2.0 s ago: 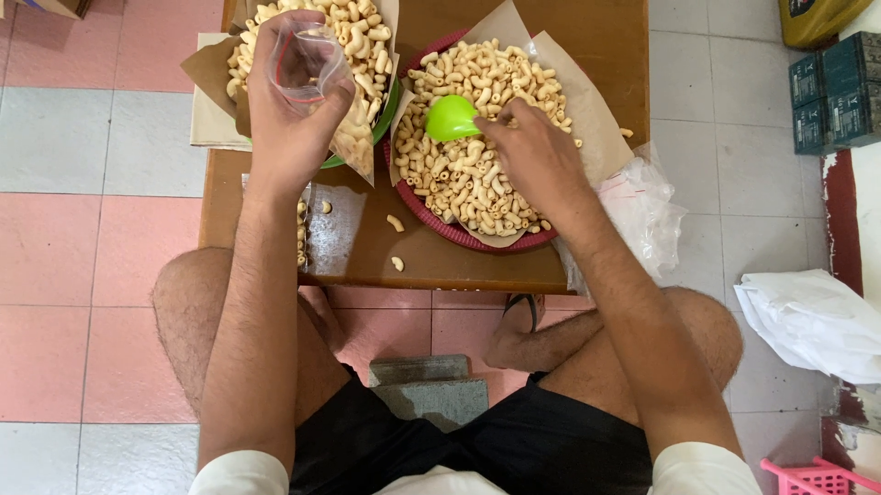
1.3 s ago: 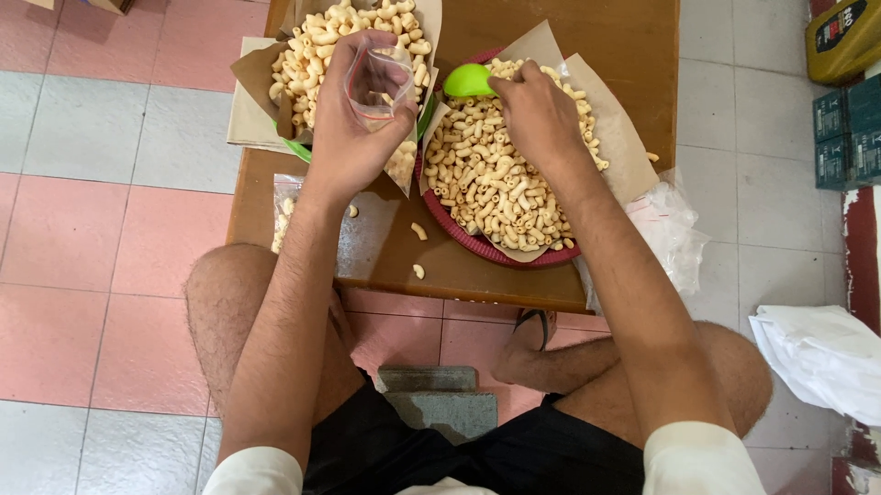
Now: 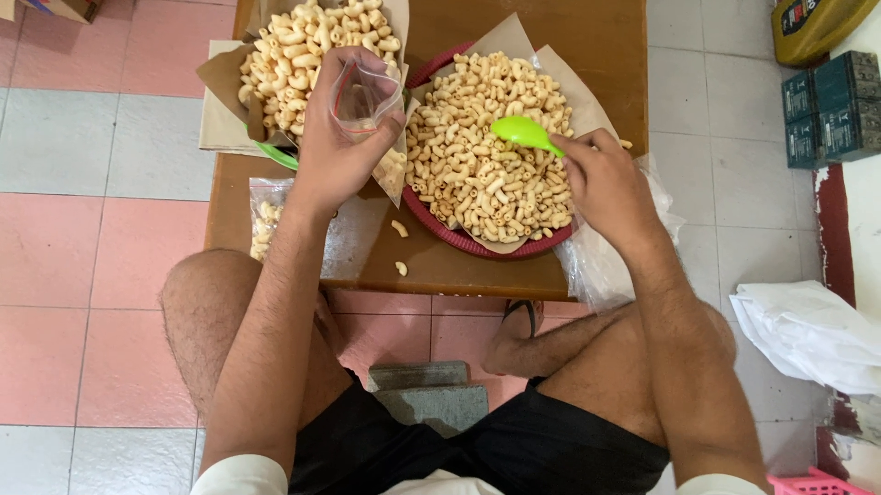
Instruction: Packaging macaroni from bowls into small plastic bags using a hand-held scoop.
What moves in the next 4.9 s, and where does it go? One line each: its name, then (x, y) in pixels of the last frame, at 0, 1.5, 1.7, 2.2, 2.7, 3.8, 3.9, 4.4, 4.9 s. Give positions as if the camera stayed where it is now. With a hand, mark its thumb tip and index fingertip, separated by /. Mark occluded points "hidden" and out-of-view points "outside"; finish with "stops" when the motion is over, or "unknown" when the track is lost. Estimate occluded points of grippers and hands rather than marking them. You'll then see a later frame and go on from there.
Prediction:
green plastic scoop: (531, 136) (557, 148) (560, 143) (505, 176) (508, 127) (592, 146) (585, 146) (583, 140) (564, 157)
small clear zip bag: (368, 103) (416, 140) (435, 152) (452, 171) (452, 143) (462, 167) (461, 164) (456, 159) (455, 159)
left hand: (392, 116)/(381, 75) (452, 165)/(442, 105) (453, 180)/(450, 118) (458, 202)/(457, 139) (480, 161)/(458, 114) (471, 191)/(474, 124) (470, 187)/(473, 120) (462, 181)/(466, 115) (462, 182)/(468, 113)
right hand: (565, 164)/(551, 135) (596, 166)/(579, 157) (600, 166)/(581, 157) (559, 196)/(535, 185) (556, 187)/(539, 145) (610, 175)/(603, 159) (608, 171)/(598, 158) (608, 172)/(598, 156) (588, 180)/(572, 170)

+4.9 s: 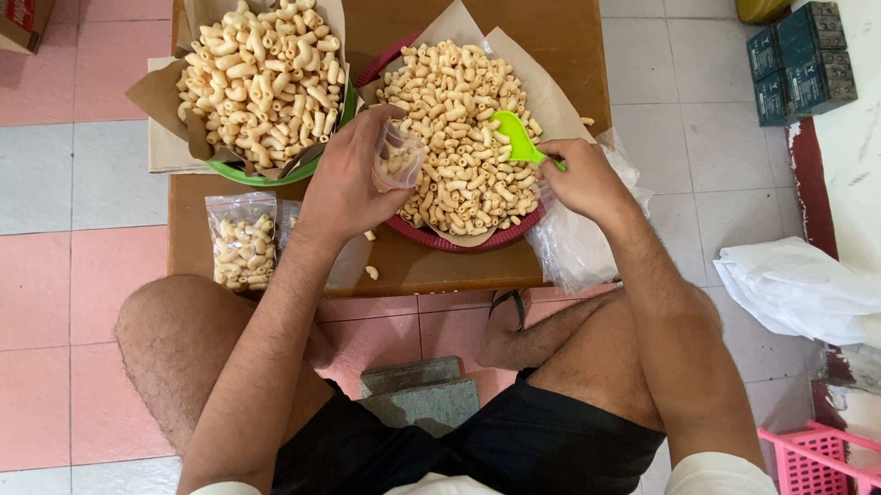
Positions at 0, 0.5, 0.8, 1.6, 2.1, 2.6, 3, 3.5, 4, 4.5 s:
green plastic scoop: (520, 142) (519, 127) (510, 121) (416, 139) (551, 86) (516, 138) (523, 130) (523, 135) (499, 128) (436, 143)
small clear zip bag: (398, 158) (397, 158) (399, 160) (389, 158) (348, 155) (365, 143) (369, 142) (376, 147) (388, 154) (401, 161)
left hand: (409, 180)/(402, 109) (404, 181)/(400, 109) (410, 186)/(399, 113) (408, 173)/(383, 95) (328, 128)/(323, 58) (390, 155)/(381, 89) (393, 158)/(384, 88) (397, 166)/(391, 94) (405, 180)/(399, 115) (423, 181)/(406, 108)
right hand: (547, 163)/(531, 155) (555, 153)/(536, 142) (553, 153)/(530, 138) (463, 195)/(450, 156) (581, 124)/(573, 101) (545, 156)/(530, 144) (555, 151)/(537, 144) (555, 155)/(543, 140) (537, 154)/(522, 138) (486, 179)/(462, 149)

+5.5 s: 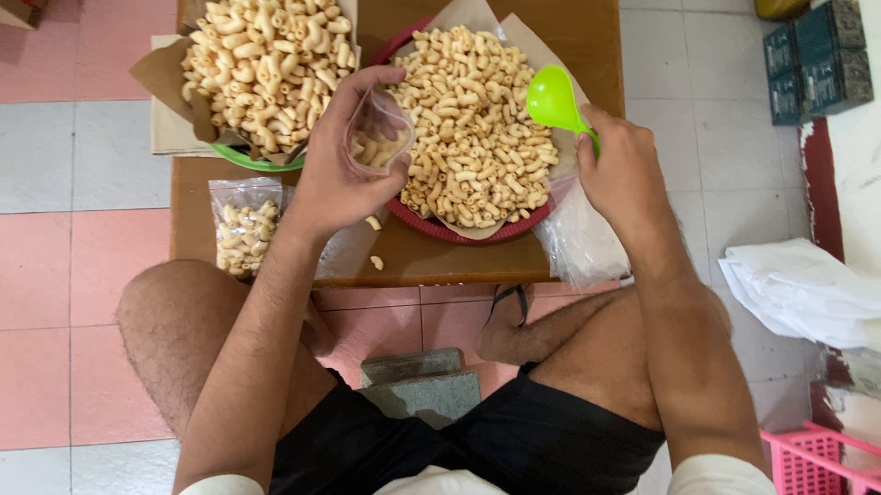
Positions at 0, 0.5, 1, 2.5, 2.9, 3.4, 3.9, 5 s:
green plastic scoop: (559, 106) (570, 111) (554, 125) (444, 132) (441, 127) (441, 129) (490, 84) (543, 124)
small clear zip bag: (377, 138) (395, 141) (397, 144) (408, 153) (405, 153) (405, 151) (382, 139) (374, 127)
left hand: (400, 157)/(400, 80) (407, 175)/(407, 93) (408, 175)/(408, 90) (428, 169)/(404, 80) (428, 166)/(399, 78) (432, 161)/(409, 79) (409, 141)/(380, 60) (400, 143)/(381, 57)
right hand: (584, 136)/(578, 103) (597, 136)/(586, 129) (576, 144)/(571, 127) (487, 174)/(474, 136) (486, 174)/(475, 131) (484, 173)/(472, 134) (526, 139)/(522, 100) (569, 142)/(559, 134)

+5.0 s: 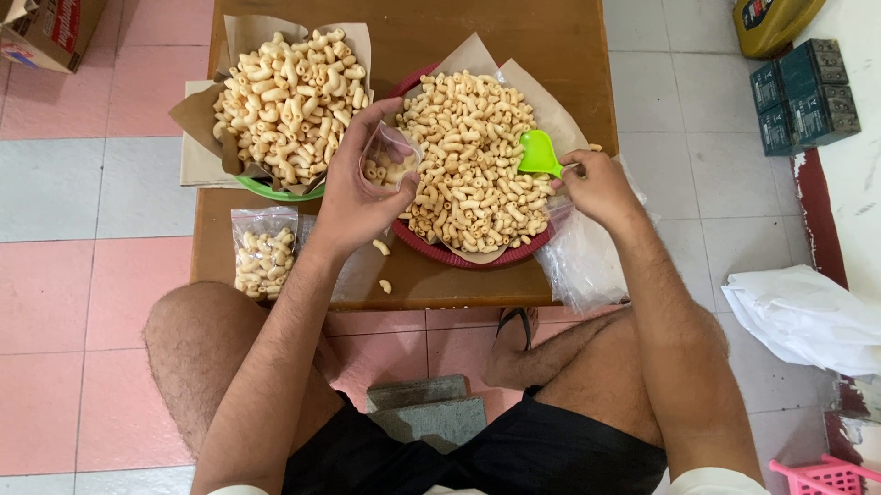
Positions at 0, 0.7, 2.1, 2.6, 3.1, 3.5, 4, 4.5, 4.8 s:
green plastic scoop: (541, 157) (538, 155) (527, 153) (518, 150) (461, 168) (457, 135) (530, 153) (534, 160) (534, 160)
small clear zip bag: (388, 161) (396, 165) (404, 169) (404, 168) (424, 186) (406, 174) (381, 171) (408, 170) (444, 168)
left hand: (411, 175)/(396, 102) (419, 179)/(406, 111) (422, 183)/(413, 117) (423, 184)/(412, 116) (434, 204)/(425, 122) (432, 191)/(409, 114) (402, 170)/(375, 89) (450, 191)/(385, 93) (459, 203)/(401, 105)
right hand: (565, 173)/(556, 166) (560, 177)/(554, 160) (555, 175)/(544, 156) (550, 174)/(536, 159) (507, 209)/(491, 169) (518, 186)/(503, 150) (547, 184)/(553, 166) (430, 231)/(448, 191) (481, 168)/(487, 162)

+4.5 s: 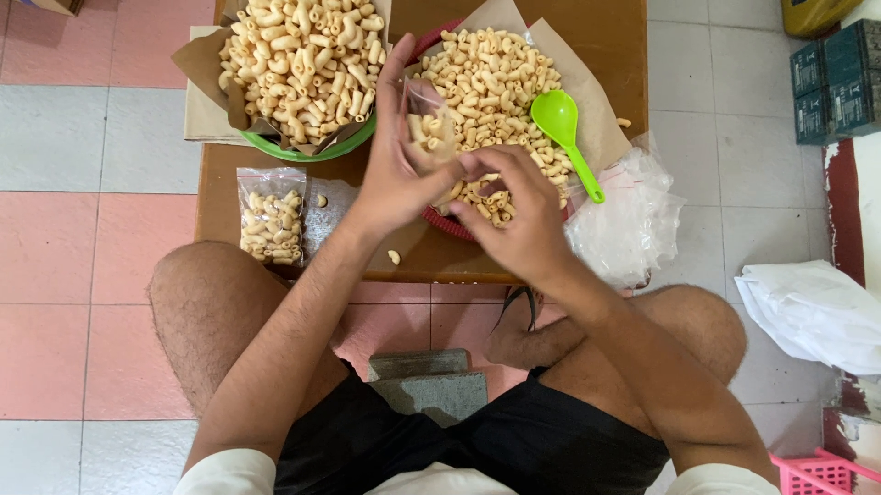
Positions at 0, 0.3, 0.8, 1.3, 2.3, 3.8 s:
small clear zip bag: (428, 132) (467, 131) (473, 112) (487, 132) (476, 186) (481, 183)
left hand: (472, 158)/(407, 42) (482, 171)/(425, 56) (464, 135)/(461, 92) (485, 168)/(465, 112) (472, 148)/(472, 151) (475, 147)/(465, 131)
right hand: (448, 200)/(469, 157) (507, 134)/(514, 128) (496, 153)/(517, 112) (484, 164)/(496, 129) (490, 152)/(483, 162) (494, 153)/(489, 152)

